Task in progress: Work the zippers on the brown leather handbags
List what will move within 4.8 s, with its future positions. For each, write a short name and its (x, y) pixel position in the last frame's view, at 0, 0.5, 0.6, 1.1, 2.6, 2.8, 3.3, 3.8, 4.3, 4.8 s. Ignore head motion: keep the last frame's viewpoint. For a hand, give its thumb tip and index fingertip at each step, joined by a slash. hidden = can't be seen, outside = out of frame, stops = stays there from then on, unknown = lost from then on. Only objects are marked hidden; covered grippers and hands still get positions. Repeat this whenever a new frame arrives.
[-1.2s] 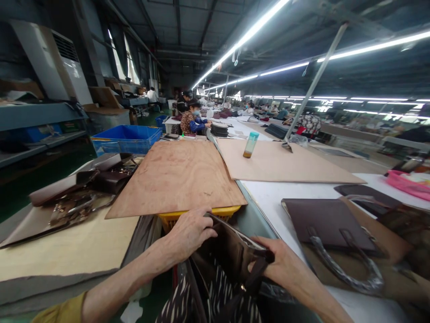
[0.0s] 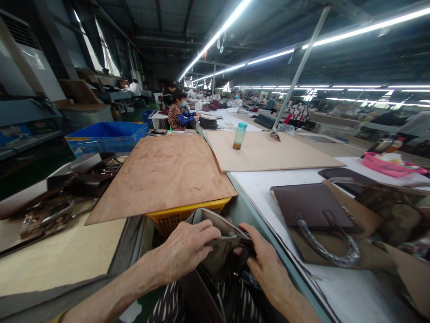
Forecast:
brown leather handbag with olive lining: (215, 266) (214, 267) (213, 267) (210, 266) (215, 256) (216, 255) (214, 254) (214, 254) (214, 260) (213, 262)
left hand: (207, 245)/(217, 246) (213, 252)/(219, 256) (214, 250)/(216, 259) (214, 238)/(218, 243) (212, 218)/(209, 224) (212, 217)/(209, 222) (209, 216)/(207, 220) (210, 216)/(208, 220) (212, 218)/(209, 224) (213, 221)/(210, 226)
right hand: (245, 250)/(238, 227) (246, 255)/(235, 229) (250, 266)/(236, 231) (231, 240)/(223, 236) (240, 230)/(236, 239) (242, 229)/(237, 238) (242, 231)/(239, 243) (241, 232)/(238, 244) (241, 232)/(237, 235) (234, 231)/(233, 242)

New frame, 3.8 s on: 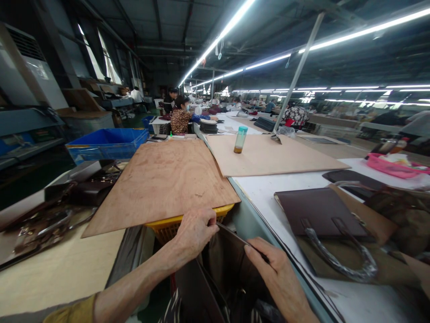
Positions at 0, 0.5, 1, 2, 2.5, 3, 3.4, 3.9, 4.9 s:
brown leather handbag with olive lining: (218, 272) (219, 279) (218, 281) (209, 277) (209, 282) (208, 289) (207, 290) (207, 295) (189, 298)
left hand: (213, 227)/(211, 233) (215, 230)/(212, 237) (216, 233)/(214, 239) (196, 251)/(209, 240) (209, 251)/(211, 248) (215, 249)/(214, 249) (215, 244)/(214, 246) (218, 268)/(213, 237) (151, 286)/(169, 271)
right hand: (247, 246)/(245, 259) (247, 246)/(242, 249) (240, 245)/(239, 257) (228, 238)/(230, 247) (229, 241)/(232, 249) (224, 242)/(223, 245) (225, 240)/(225, 251) (219, 249)/(211, 241) (237, 250)/(245, 265)

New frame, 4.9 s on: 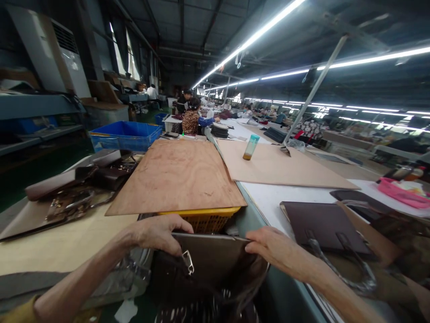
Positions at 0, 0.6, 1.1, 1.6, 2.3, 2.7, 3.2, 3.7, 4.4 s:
brown leather handbag with olive lining: (208, 274) (213, 297) (211, 295) (214, 298) (213, 303) (212, 304) (212, 301) (212, 300) (213, 304)
left hand: (179, 258)/(191, 251) (211, 259)/(226, 255) (211, 259)/(213, 253) (214, 280)/(217, 288) (226, 260)/(226, 266) (222, 255)/(222, 261) (223, 254)/(223, 257) (224, 259)/(229, 256) (228, 257)/(232, 262)
right hand: (249, 242)/(256, 255) (246, 260)/(252, 273) (245, 259)/(251, 272) (243, 261)/(246, 270) (244, 273)/(247, 270) (237, 263)/(236, 266) (237, 257)/(240, 269) stops

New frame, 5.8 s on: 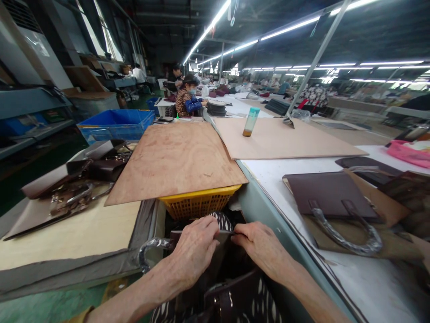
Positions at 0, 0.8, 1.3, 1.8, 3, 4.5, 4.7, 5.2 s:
brown leather handbag with olive lining: (218, 283) (220, 283) (219, 279) (217, 279) (207, 278) (197, 281) (200, 281) (212, 278)
left hand: (212, 241)/(218, 240) (214, 235)/(217, 242) (213, 235)/(213, 242) (211, 238)/(216, 236) (207, 232)/(193, 246) (187, 240)/(189, 252) (189, 242)/(192, 252) (196, 240)/(194, 252)
right hand: (234, 236)/(237, 246) (232, 246)/(229, 241) (228, 236)/(225, 240) (225, 232)/(221, 238) (216, 236)/(232, 241) (205, 238)/(210, 252) (201, 241)/(207, 254) (239, 237)/(247, 250)

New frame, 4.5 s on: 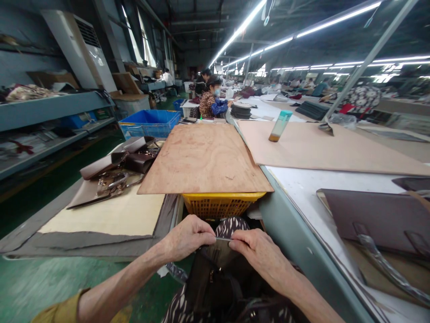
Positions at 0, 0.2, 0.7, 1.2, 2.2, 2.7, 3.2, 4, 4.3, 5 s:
brown leather handbag with olive lining: (222, 283) (225, 283) (237, 284) (240, 285) (272, 262) (262, 250) (238, 262) (238, 282) (238, 276) (241, 276)
left hand: (212, 239)/(213, 251) (214, 242)/(217, 252) (222, 241)/(218, 253) (222, 243)/(216, 258) (213, 220)/(221, 208) (221, 262)/(222, 224) (194, 253)/(211, 250) (195, 258)/(220, 262) (199, 256)/(222, 256) (199, 258)/(224, 259)
right hand: (230, 242)/(235, 256) (226, 244)/(232, 258) (267, 248)/(275, 264) (288, 261)/(300, 278) (307, 235)/(295, 225) unknown

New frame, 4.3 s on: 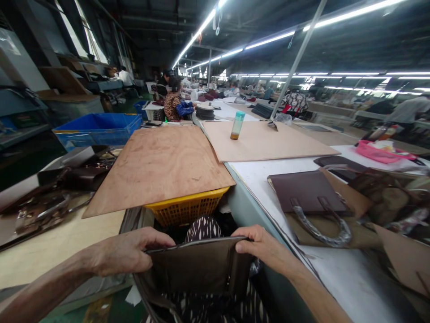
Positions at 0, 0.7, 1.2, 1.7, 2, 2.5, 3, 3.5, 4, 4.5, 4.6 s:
brown leather handbag with olive lining: (195, 276) (198, 275) (194, 277) (194, 275) (194, 278) (196, 280) (192, 284) (190, 284) (187, 284) (182, 288) (181, 287)
left hand: (152, 270)/(179, 262) (152, 273)/(181, 263) (150, 272)/(176, 266) (150, 274)/(176, 276) (151, 278)/(177, 279) (149, 276)/(177, 274) (147, 278)/(175, 276) (149, 276)/(180, 270) (151, 272)/(178, 268) (154, 273)/(173, 272) (154, 272)/(172, 272)
right hand: (237, 248)/(231, 251) (236, 239)/(235, 255) (230, 237)/(235, 253) (228, 234)/(227, 245) (231, 239)/(235, 252) (228, 240)/(232, 251) (210, 247)/(220, 258) (207, 247)/(217, 256) (193, 249)/(201, 259) (179, 252)/(185, 258) (179, 251)/(183, 259)

